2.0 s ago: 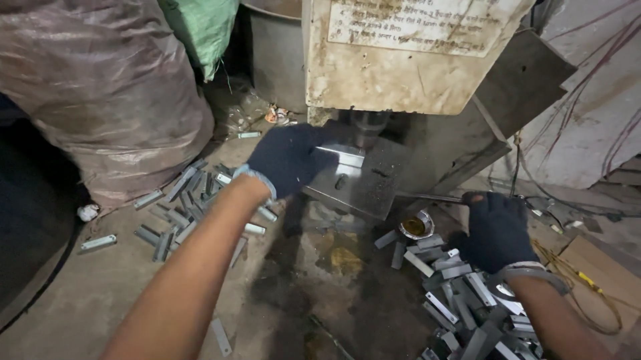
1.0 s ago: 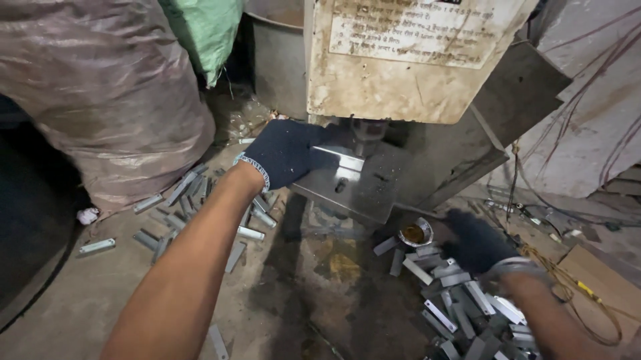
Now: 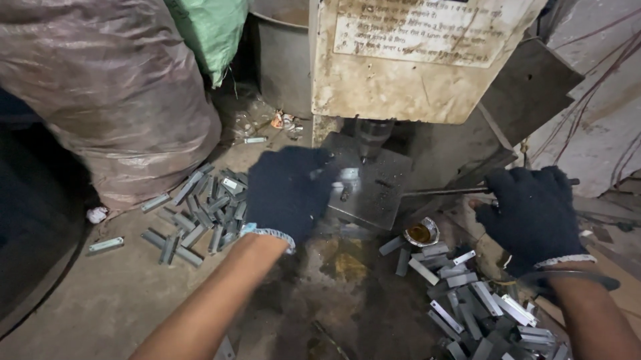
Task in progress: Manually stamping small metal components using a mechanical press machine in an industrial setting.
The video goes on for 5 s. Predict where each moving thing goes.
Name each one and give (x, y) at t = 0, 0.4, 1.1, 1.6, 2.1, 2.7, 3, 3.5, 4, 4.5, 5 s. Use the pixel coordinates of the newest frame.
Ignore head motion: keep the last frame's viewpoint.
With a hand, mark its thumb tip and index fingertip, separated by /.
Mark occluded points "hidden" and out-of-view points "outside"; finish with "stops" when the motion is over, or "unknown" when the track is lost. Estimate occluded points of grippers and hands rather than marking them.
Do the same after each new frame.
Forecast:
metal press lever: (488, 189) (487, 190) (479, 199) (461, 210) (440, 221) (488, 187) (488, 188) (486, 189) (486, 191) (466, 209) (450, 215)
small rectangular metal channel piece: (338, 175) (345, 178) (347, 171) (348, 158) (346, 156) (341, 158) (341, 163) (270, 143) (349, 166) (350, 161) (348, 157)
left hand: (336, 172)/(331, 158) (342, 183)/(337, 175) (344, 181)/(333, 167) (334, 157)/(333, 140) (335, 155)/(328, 139) (334, 158)/(324, 143) (337, 169)/(321, 156) (309, 160)/(307, 142) (355, 166)/(345, 155) (349, 160)/(339, 148) (340, 153)/(332, 135)
right hand: (477, 210)/(494, 192) (475, 210)/(493, 192) (465, 226)/(476, 200) (443, 242)/(462, 212) (424, 255)/(440, 227) (476, 203)/(489, 190) (479, 210)/(490, 192) (472, 208)/(488, 193) (470, 212)/(488, 196) (453, 238)/(467, 209) (437, 244)/(454, 220)

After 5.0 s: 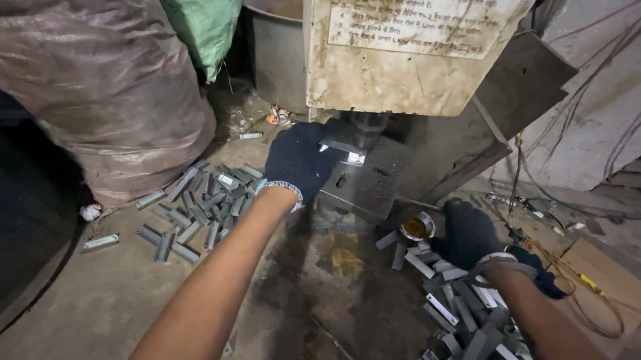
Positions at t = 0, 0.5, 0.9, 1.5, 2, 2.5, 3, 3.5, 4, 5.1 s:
metal press lever: (444, 209) (438, 214) (482, 183) (480, 183) (478, 182) (477, 182) (477, 181) (480, 183) (479, 182) (435, 214)
small rectangular metal channel piece: (343, 151) (341, 154) (341, 156) (347, 147) (354, 167) (339, 152) (344, 162) (345, 169) (347, 164) (346, 159)
left hand: (334, 148)/(326, 129) (335, 152)/(328, 140) (341, 157)/(343, 142) (335, 144)/(335, 121) (351, 174)/(344, 165) (331, 152)/(329, 134) (332, 170)/(344, 152) (342, 177)/(345, 157) (341, 172)/(341, 156) (337, 161)/(334, 142)
right hand: (431, 238)/(448, 214) (433, 240)/(439, 220) (472, 199)/(485, 188) (469, 197)/(479, 186) (467, 198)/(481, 189) (469, 198)/(478, 186) (468, 202)/(476, 184) (467, 204)/(478, 182) (466, 202)/(480, 183) (424, 240)/(437, 218)

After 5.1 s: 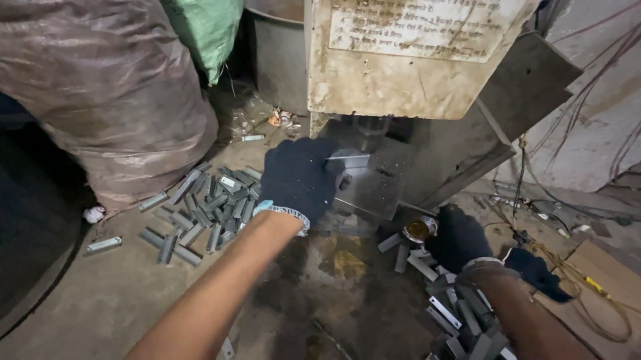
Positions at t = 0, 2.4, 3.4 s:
metal press lever: (438, 215) (483, 171) (479, 197)
small rectangular metal channel piece: hidden (394, 267) (341, 168)
left hand: (338, 162)/(335, 143) (369, 292)/(372, 264) (337, 172)/(332, 162)
right hand: (427, 241)/(440, 219) (374, 337)/(373, 330) (465, 229)/(482, 195)

